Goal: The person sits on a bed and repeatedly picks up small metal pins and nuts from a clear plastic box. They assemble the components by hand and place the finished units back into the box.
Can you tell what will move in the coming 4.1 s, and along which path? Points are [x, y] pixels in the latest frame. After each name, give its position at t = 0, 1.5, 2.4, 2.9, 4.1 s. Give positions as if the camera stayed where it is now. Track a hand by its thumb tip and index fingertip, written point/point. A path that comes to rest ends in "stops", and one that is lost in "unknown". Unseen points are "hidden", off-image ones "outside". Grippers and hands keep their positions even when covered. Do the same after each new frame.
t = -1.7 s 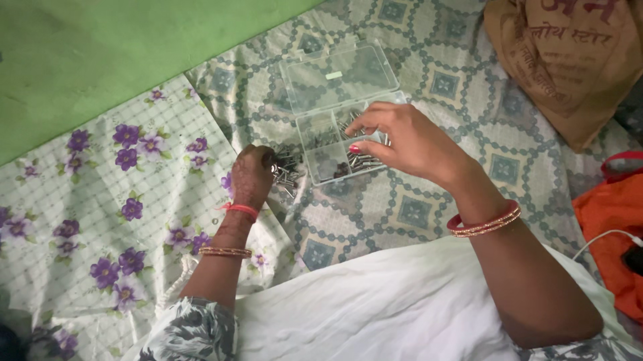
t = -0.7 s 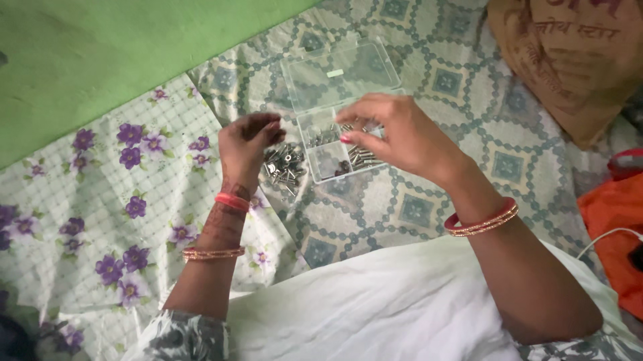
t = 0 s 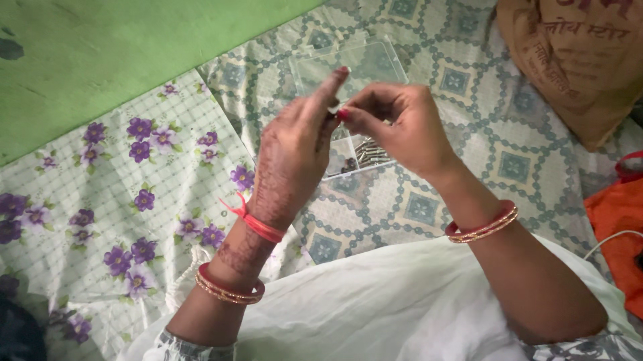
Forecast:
small black screw: [334, 115] [341, 103] [341, 101] [342, 101] [411, 109]
left hand: [338, 118]/[341, 69] [333, 109]/[331, 95] [334, 106]/[332, 91] [332, 109]/[332, 94] [298, 142]/[289, 123]
right hand: [344, 116]/[343, 111] [353, 107]/[347, 99] [356, 103]/[350, 99] [354, 103]/[349, 95] [416, 106]/[418, 101]

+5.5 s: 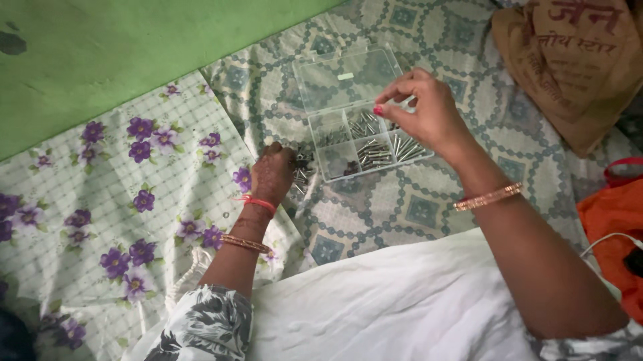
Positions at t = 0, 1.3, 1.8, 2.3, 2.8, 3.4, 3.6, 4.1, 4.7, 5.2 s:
left hand: [291, 164]/[293, 160] [263, 128]/[274, 127] [272, 143]/[281, 127] [270, 137]/[281, 123] [301, 127]/[301, 101] [327, 127]/[330, 85] [306, 116]/[315, 99] [334, 172]/[327, 172] [317, 170]/[317, 168] [317, 125]/[311, 120]
right hand: [378, 111]/[380, 100] [353, 151]/[348, 141] [352, 161]/[347, 147] [351, 166]/[346, 150] [346, 146]/[340, 130] [348, 130]/[338, 114] [357, 116]/[349, 105] [359, 117]/[352, 107] [361, 107]/[355, 96] [344, 109]/[341, 94]

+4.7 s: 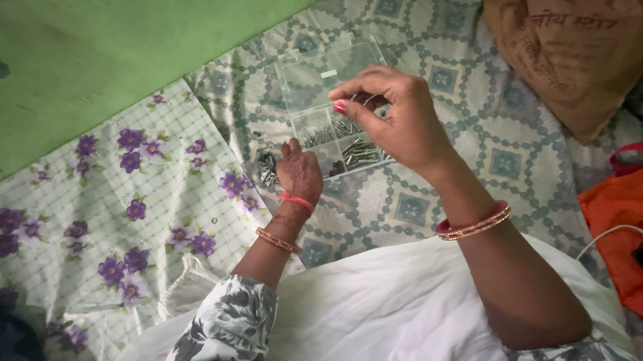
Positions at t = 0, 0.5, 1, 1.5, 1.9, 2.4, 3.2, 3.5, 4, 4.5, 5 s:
small black screw: hidden [303, 118] [303, 113] [315, 110] [313, 112] stops
left hand: [307, 168]/[306, 166] [298, 125]/[291, 120] [299, 125]/[294, 116] [308, 116]/[307, 109] [307, 118]/[308, 111] [307, 121]/[303, 107] stops
right hand: [340, 106]/[333, 94] [322, 109]/[319, 92] [316, 115]/[313, 110] [325, 105]/[322, 104] [322, 111]/[319, 104] [324, 110]/[318, 110] [322, 116]/[317, 112] [321, 115]/[318, 110] [322, 112]/[319, 106] [323, 110]/[318, 109] [321, 113]/[316, 112]

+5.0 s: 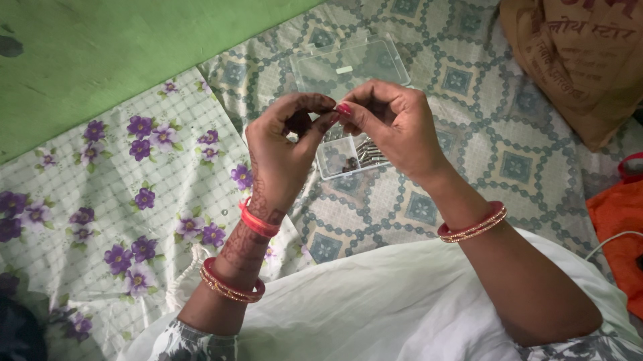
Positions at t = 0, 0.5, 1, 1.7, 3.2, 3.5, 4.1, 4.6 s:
small black screw: [335, 109] [337, 108] [333, 104] [404, 99] hidden hidden hidden hidden
small black screw: hidden hidden hidden hidden [334, 104] [334, 102] [330, 94] [328, 92]
small metal nut: [337, 107] [339, 106] [337, 105] [404, 99] hidden hidden hidden hidden
left hand: [331, 115]/[326, 104] [334, 117]/[329, 106] [329, 114]/[323, 103] [318, 120]/[321, 116] [329, 108]/[332, 96] [325, 106]/[329, 97] [319, 98]/[321, 90] [318, 100]/[317, 90]
right hand: [345, 108]/[340, 107] [347, 107]/[342, 104] [347, 106]/[344, 102] [399, 107]/[403, 107] [342, 104]/[342, 99] [343, 107]/[345, 95] [338, 99]/[337, 94] [337, 98]/[336, 88]

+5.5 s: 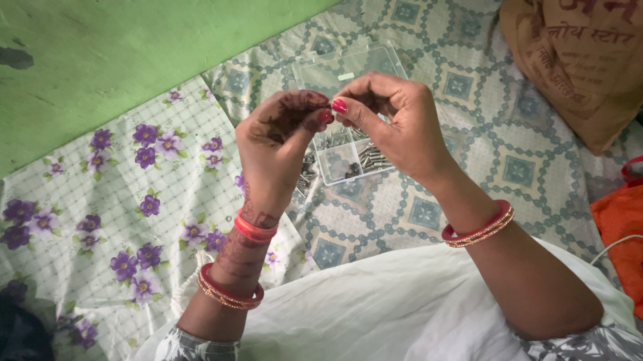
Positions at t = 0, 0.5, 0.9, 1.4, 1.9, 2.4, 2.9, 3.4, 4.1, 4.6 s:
small black screw: [330, 104] [328, 106] [328, 103] [333, 100] [410, 101] [407, 110] hidden hidden hidden hidden
left hand: [321, 113]/[319, 102] [319, 112]/[316, 103] [318, 108]/[317, 103] [320, 112]/[319, 104] [299, 199]/[284, 184] [299, 178]/[290, 172] [301, 204]/[291, 189] [280, 154]/[277, 125] [280, 149]/[285, 150] [292, 118]/[291, 112]
right hand: [339, 107]/[335, 101] [336, 109]/[336, 102] [336, 108]/[336, 101] [347, 101]/[345, 95] [415, 97]/[416, 93] [413, 108]/[410, 103] [408, 104]/[404, 103] [404, 95]/[405, 90] [374, 103]/[375, 98] [353, 123]/[351, 117]

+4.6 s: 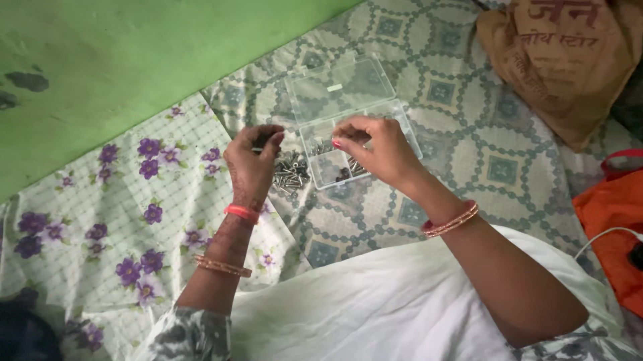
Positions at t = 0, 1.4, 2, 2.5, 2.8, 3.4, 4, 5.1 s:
small black screw: hidden [320, 138] [319, 136] [319, 135] [319, 137] [318, 138] [317, 139] [386, 119]
long silver pin: [257, 149] [291, 149] [289, 148] [290, 149] [291, 150] [289, 151] hidden hidden
left hand: [279, 136]/[278, 130] [315, 141]/[314, 132] [314, 142]/[311, 133] [314, 142]/[311, 132] [315, 142]/[313, 133] [313, 141]/[312, 132] [311, 141]/[312, 134] [291, 158]/[280, 140]
right hand: [337, 141]/[336, 134] [329, 138]/[325, 138] [329, 139]/[325, 135] [330, 138]/[326, 133] [328, 139]/[325, 135] [326, 141]/[326, 135] [325, 141]/[324, 135] [389, 116]/[390, 112]

